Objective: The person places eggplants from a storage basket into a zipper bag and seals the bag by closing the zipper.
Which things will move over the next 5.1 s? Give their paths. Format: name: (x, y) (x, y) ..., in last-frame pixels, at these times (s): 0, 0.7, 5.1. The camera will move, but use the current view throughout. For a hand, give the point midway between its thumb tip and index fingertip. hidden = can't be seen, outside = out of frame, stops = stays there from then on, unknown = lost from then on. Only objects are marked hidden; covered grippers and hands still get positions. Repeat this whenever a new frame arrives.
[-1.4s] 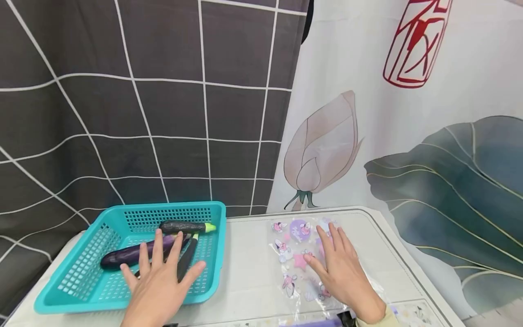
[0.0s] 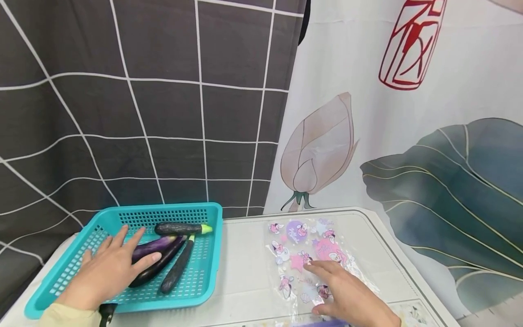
left hand: (152, 242) (137, 242) unknown
right hand: (312, 290) (314, 301) (321, 306)

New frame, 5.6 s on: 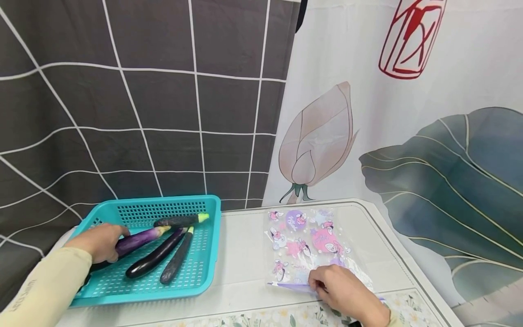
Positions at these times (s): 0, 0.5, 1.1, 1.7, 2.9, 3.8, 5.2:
large purple eggplant: hidden (122, 244) (124, 241) (130, 240) (167, 253) (198, 268) (236, 291)
right hand: (319, 292) (318, 292) (316, 291) (313, 291) (311, 290) stops

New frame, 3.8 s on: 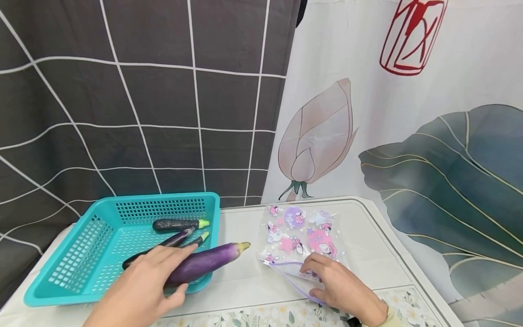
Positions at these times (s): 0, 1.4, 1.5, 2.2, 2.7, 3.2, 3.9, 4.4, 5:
large purple eggplant: (197, 265) (235, 287) (237, 288) (249, 292) (255, 291) (260, 292) (270, 294) (273, 292) (276, 290)
left hand: (197, 270) (237, 294) (238, 295) (249, 296) (261, 292) (266, 297) (266, 304) (270, 302) (275, 300)
right hand: (309, 287) (307, 288) (307, 288) (306, 289) (306, 288) (306, 285) (306, 282) (312, 277) (309, 275)

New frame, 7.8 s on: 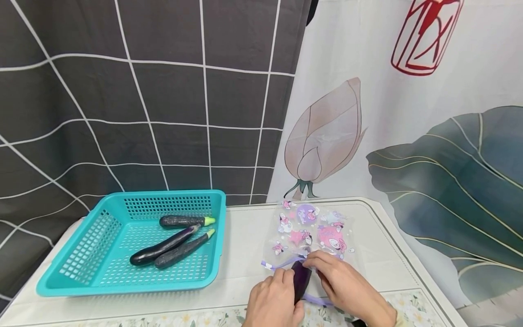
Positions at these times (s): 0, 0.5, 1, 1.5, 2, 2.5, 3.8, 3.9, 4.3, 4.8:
large purple eggplant: (301, 279) (304, 277) (308, 275) (313, 272) (317, 271) (320, 269) stops
left hand: (299, 292) (305, 289) (303, 288) (306, 281) (311, 282) (315, 282) (312, 286) (312, 287) (310, 292) (303, 290)

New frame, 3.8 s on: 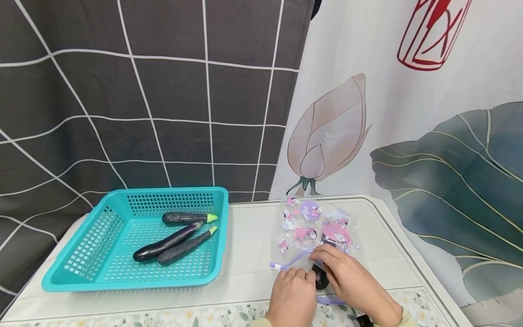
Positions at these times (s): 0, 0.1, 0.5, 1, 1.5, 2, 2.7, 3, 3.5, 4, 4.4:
left hand: (315, 283) (315, 284) (313, 289) (306, 287) (288, 285) (266, 274) (227, 253) (212, 245) (195, 239) (180, 238) (168, 235)

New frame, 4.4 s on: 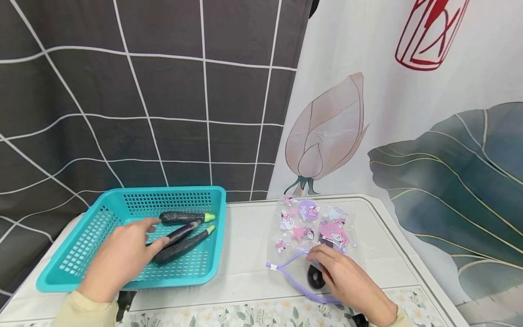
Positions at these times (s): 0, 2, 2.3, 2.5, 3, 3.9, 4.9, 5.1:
left hand: (165, 234) (141, 248) (141, 251) (136, 255) (141, 255) (146, 248) unknown

